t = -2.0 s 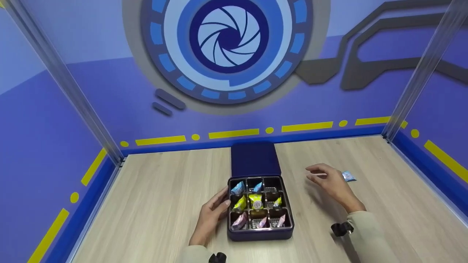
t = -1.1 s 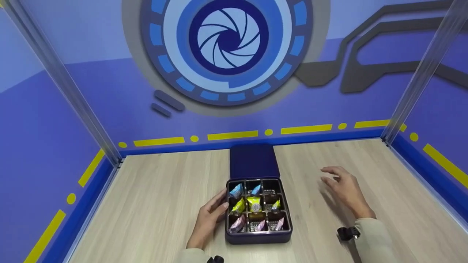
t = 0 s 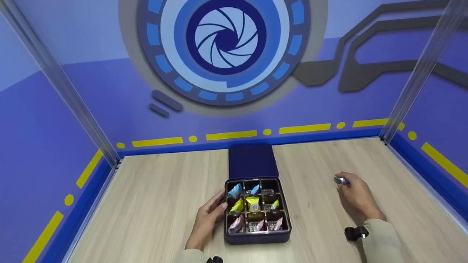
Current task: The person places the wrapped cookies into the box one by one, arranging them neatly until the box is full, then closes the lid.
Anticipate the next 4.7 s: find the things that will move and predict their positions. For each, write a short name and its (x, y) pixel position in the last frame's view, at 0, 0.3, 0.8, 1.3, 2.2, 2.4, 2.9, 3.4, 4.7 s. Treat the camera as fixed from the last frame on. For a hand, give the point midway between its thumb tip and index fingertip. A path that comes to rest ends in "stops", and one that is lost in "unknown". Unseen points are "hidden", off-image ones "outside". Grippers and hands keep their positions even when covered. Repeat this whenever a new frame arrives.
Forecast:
blue wrapped cookie: (341, 180) (342, 181) (341, 182) (342, 180) (339, 180) (338, 180) (338, 181) (335, 181) (322, 180)
right hand: (340, 183) (343, 184) (345, 185) (346, 183) (342, 182) (342, 182) (339, 184) (336, 182) (323, 181)

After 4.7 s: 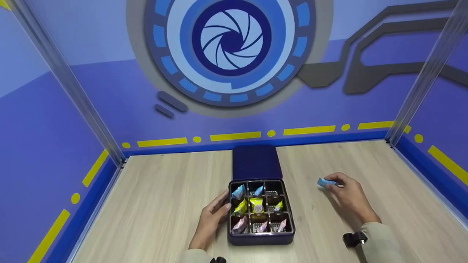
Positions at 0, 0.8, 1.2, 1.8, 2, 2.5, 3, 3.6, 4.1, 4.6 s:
blue wrapped cookie: (326, 182) (319, 182) (313, 181) (304, 180) (302, 180) (298, 178) (293, 178) (286, 178) (280, 182) (275, 184)
right hand: (328, 184) (321, 184) (315, 184) (305, 183) (303, 182) (299, 181) (293, 181) (288, 181) (282, 184) (278, 186)

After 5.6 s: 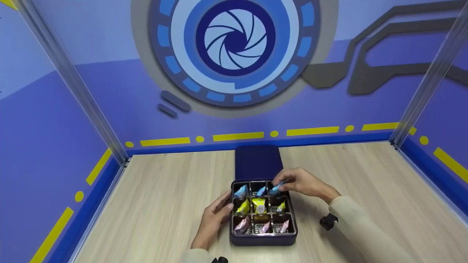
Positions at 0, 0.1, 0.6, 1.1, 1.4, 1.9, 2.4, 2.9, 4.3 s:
left hand: (234, 198) (234, 198) (234, 198) (232, 195) (231, 182) (226, 159) (226, 151) (232, 149) (234, 161)
right hand: (278, 189) (278, 189) (280, 185) (280, 176) (280, 168) (278, 157) (278, 153) (277, 155) (278, 166)

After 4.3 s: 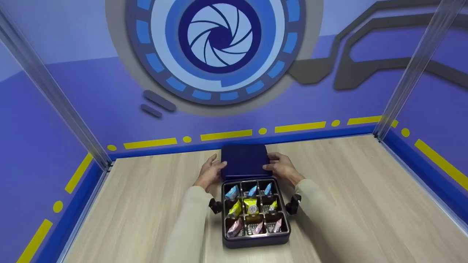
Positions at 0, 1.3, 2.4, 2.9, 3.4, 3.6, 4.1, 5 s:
dark blue box lid: (246, 161) (245, 158) (249, 184) (252, 197) (254, 202) (253, 203) stops
left hand: (223, 161) (223, 161) (222, 186) (224, 199) (227, 204) (227, 207) stops
right hand: (268, 163) (271, 157) (278, 181) (280, 191) (281, 197) (280, 198) (280, 200) (280, 202)

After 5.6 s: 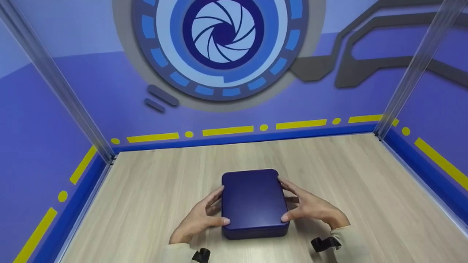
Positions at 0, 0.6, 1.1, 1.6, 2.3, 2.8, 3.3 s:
left hand: (228, 203) (229, 204) (229, 196) (228, 186) stops
right hand: (282, 198) (282, 198) (278, 191) (274, 181) (273, 180) (273, 179) (275, 183)

